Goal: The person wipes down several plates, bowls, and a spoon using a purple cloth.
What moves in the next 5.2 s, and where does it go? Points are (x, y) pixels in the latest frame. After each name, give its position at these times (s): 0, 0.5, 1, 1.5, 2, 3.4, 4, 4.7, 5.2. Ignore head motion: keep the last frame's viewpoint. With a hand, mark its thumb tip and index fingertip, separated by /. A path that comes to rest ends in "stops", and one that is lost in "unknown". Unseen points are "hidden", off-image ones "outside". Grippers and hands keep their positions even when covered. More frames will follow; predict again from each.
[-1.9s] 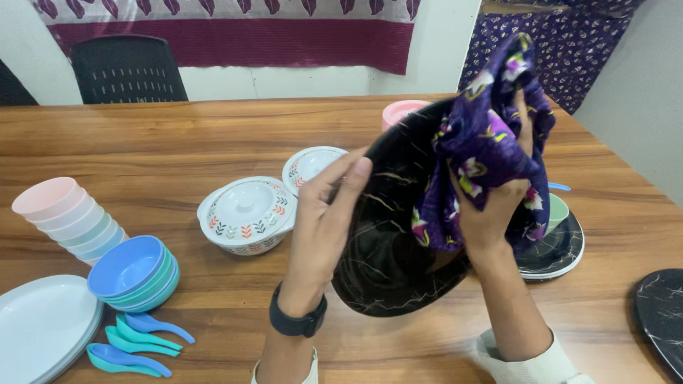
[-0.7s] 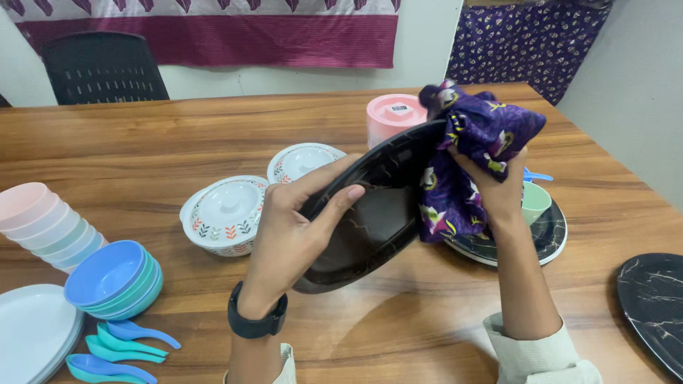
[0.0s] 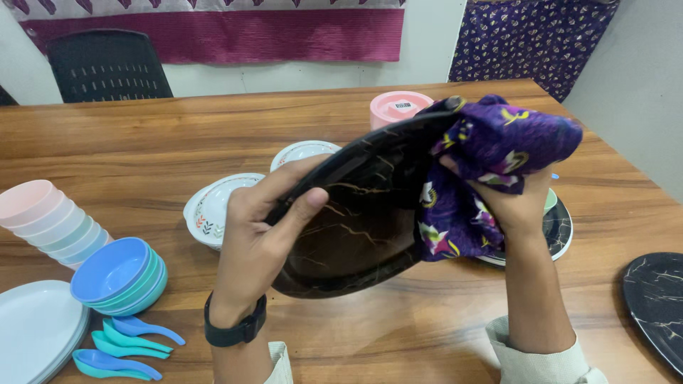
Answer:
black marble-patterned plate: (365, 203) (382, 191) (373, 202) (378, 209) (391, 172) (377, 245) (367, 152) (433, 196) (341, 121)
purple floral cloth: (491, 171) (490, 162) (485, 174) (481, 172) (511, 157) (453, 202) (487, 142) (432, 166) (378, 186)
left hand: (327, 194)/(334, 166) (332, 191)/(334, 164) (356, 187)/(356, 165) (369, 200)/(364, 181) (323, 178)/(321, 194) (367, 221)/(371, 198) (282, 155)/(294, 152) (345, 165)/(342, 205) (205, 154)/(262, 164)
right hand: (447, 171)/(484, 125) (467, 144)/(493, 117) (460, 171)/(500, 127) (462, 161)/(503, 122) (484, 143)/(522, 110) (426, 207)/(433, 167) (464, 142)/(498, 117) (395, 175)/(417, 126) (362, 212)/(364, 156)

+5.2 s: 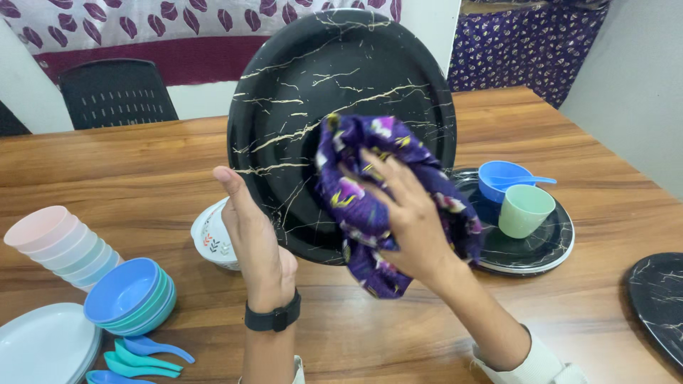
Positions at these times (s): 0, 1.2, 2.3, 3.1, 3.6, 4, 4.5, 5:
black marble-patterned plate: (341, 137) (390, 171) (332, 161) (356, 206) (336, 146) (366, 254) (313, 161) (372, 259)
purple floral cloth: (379, 197) (497, 162) (363, 250) (451, 174) (365, 243) (426, 200) (378, 222) (427, 192)
left hand: (214, 172)/(267, 180) (278, 157)/(284, 203) (249, 164)/(300, 151) (232, 170)/(290, 159) (279, 174)/(339, 179) (304, 191)/(347, 194) (222, 180)/(261, 154) (306, 192)/(355, 194)
right hand: (364, 223)/(365, 169) (476, 154)/(512, 123) (364, 272)/(343, 210) (439, 159)/(443, 141) (354, 251)/(355, 191) (414, 194)/(430, 150) (373, 219)/(379, 183) (413, 187)/(417, 159)

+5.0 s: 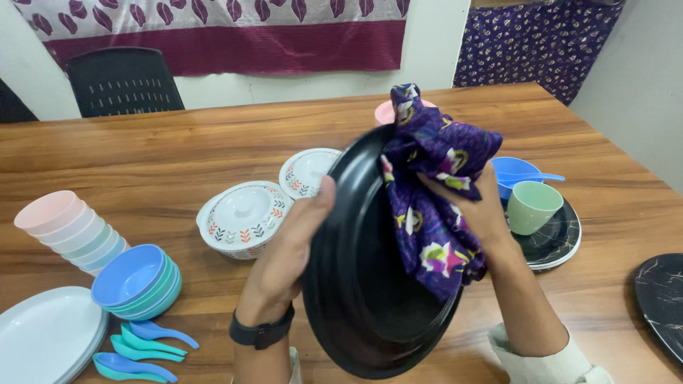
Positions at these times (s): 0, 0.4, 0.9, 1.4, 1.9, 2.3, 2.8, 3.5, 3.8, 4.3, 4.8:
black marble-patterned plate: (379, 254) (325, 174) (369, 218) (366, 173) (344, 197) (372, 230) (322, 177) (347, 197) (333, 149) (368, 284) (341, 171)
purple floral cloth: (435, 187) (394, 209) (426, 185) (384, 221) (402, 192) (388, 225) (395, 207) (427, 180) (366, 234) (432, 220) (462, 195)
left hand: (313, 185)/(363, 188) (227, 166)/(282, 149) (282, 173)/(340, 178) (315, 170)/(357, 172) (241, 176)/(299, 161) (336, 180)/(369, 180) (211, 168)/(266, 147) (243, 174)/(307, 164) (235, 193)/(255, 161) (390, 226)/(399, 218) (237, 193)/(277, 186)
right hand: (421, 181)/(426, 153) (389, 203)/(390, 177) (409, 188)/(415, 158) (376, 231)/(379, 180) (396, 194)/(399, 161) (373, 241)/(367, 172) (386, 206)/(387, 169) (414, 179)/(417, 156) (362, 249)/(370, 168) (399, 239)/(395, 184) (448, 150)/(444, 123)

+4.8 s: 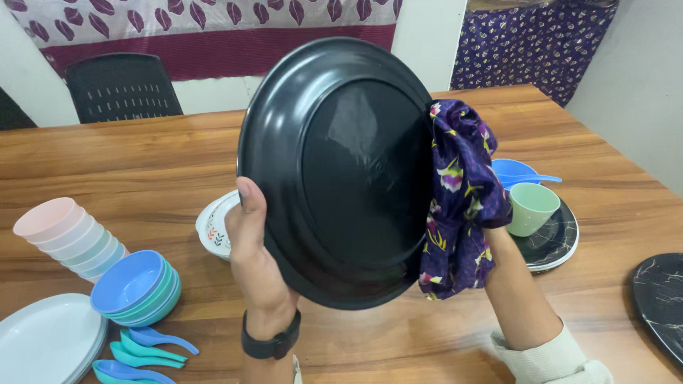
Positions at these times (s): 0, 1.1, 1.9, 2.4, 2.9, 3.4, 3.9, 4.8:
black marble-patterned plate: (341, 174) (392, 251) (371, 130) (391, 116) (447, 121) (443, 199) (363, 216) (413, 249)
purple floral cloth: (461, 197) (492, 213) (462, 197) (474, 194) (511, 200) (556, 160) (494, 197) (420, 238)
left hand: (239, 196)/(279, 189) (386, 222)/(378, 216) (269, 185)/(289, 227) (272, 174)/(309, 152) (273, 167)/(334, 146) (310, 167)/(338, 164) (235, 166)/(272, 160) (393, 196)/(387, 160)
right hand: (447, 153)/(443, 126) (464, 189)/(477, 150) (468, 164)/(466, 151) (481, 142)/(474, 131) (494, 146)/(490, 129) (517, 151)/(518, 132) (491, 178)/(489, 155) (407, 218)/(416, 180)

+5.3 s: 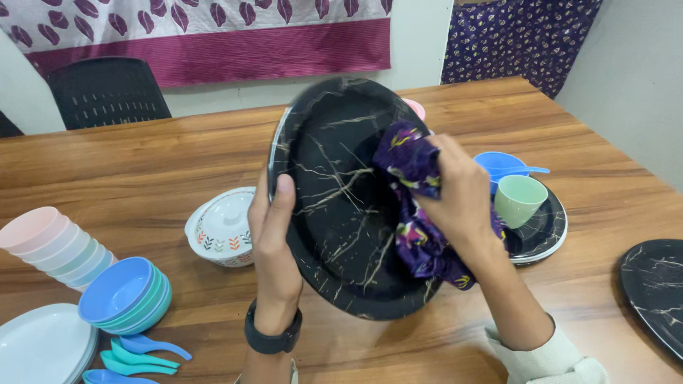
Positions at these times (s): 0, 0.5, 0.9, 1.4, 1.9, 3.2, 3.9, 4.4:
black marble-patterned plate: (357, 199) (398, 266) (344, 189) (460, 242) (566, 211) outside (661, 246) (661, 246)
purple floral cloth: (422, 203) (424, 217) (420, 223) (437, 210) outside outside outside (574, 160)
left hand: (280, 176)/(300, 142) (373, 198)/(389, 177) (268, 174)/(285, 143) (381, 190)/(393, 168) (393, 188)/(409, 170) (619, 249)/(589, 252) (547, 213)/(535, 208) (448, 235)/(461, 216)
right hand: (412, 177)/(424, 140) (400, 202)/(412, 170) (404, 189)/(409, 158) (425, 191)/(439, 145) outside outside outside (614, 129)/(637, 120)

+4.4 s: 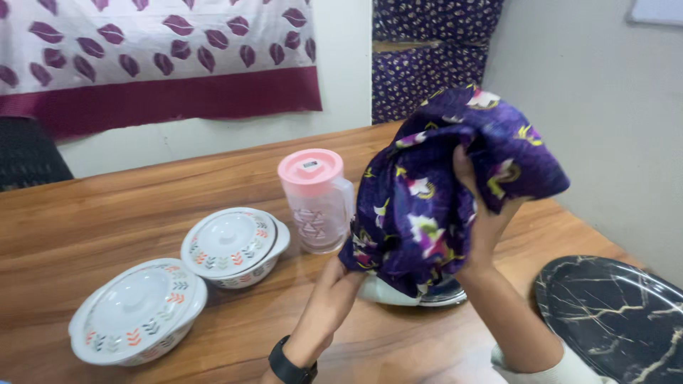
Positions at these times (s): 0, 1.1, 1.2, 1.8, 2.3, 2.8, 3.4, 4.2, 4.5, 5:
purple floral cloth: (443, 187) (303, 254) (282, 264) (298, 265) (290, 246) (256, 267) (294, 245) (352, 187) (287, 259) (348, 206)
light green cup: hidden (279, 299) (236, 266) (256, 273) (242, 266) (242, 273) (241, 283) (308, 232) (211, 248) (315, 249)
left hand: (366, 270)/(376, 248) (230, 266)/(234, 292) (237, 266)/(240, 284) (205, 269)/(220, 290) (256, 271)/(247, 314) (180, 235)/(215, 287) (243, 297)/(247, 265) (330, 247)/(333, 237) (248, 282)/(205, 252) (234, 253)/(283, 229)
right hand: (462, 157)/(480, 146) (320, 305)/(289, 285) (298, 323)/(277, 286) (300, 315)/(264, 283) (293, 310)/(284, 253) (274, 308)/(275, 242) (299, 313)/(287, 244) (355, 207)/(345, 200) (284, 275)/(299, 226) (375, 213)/(337, 212)

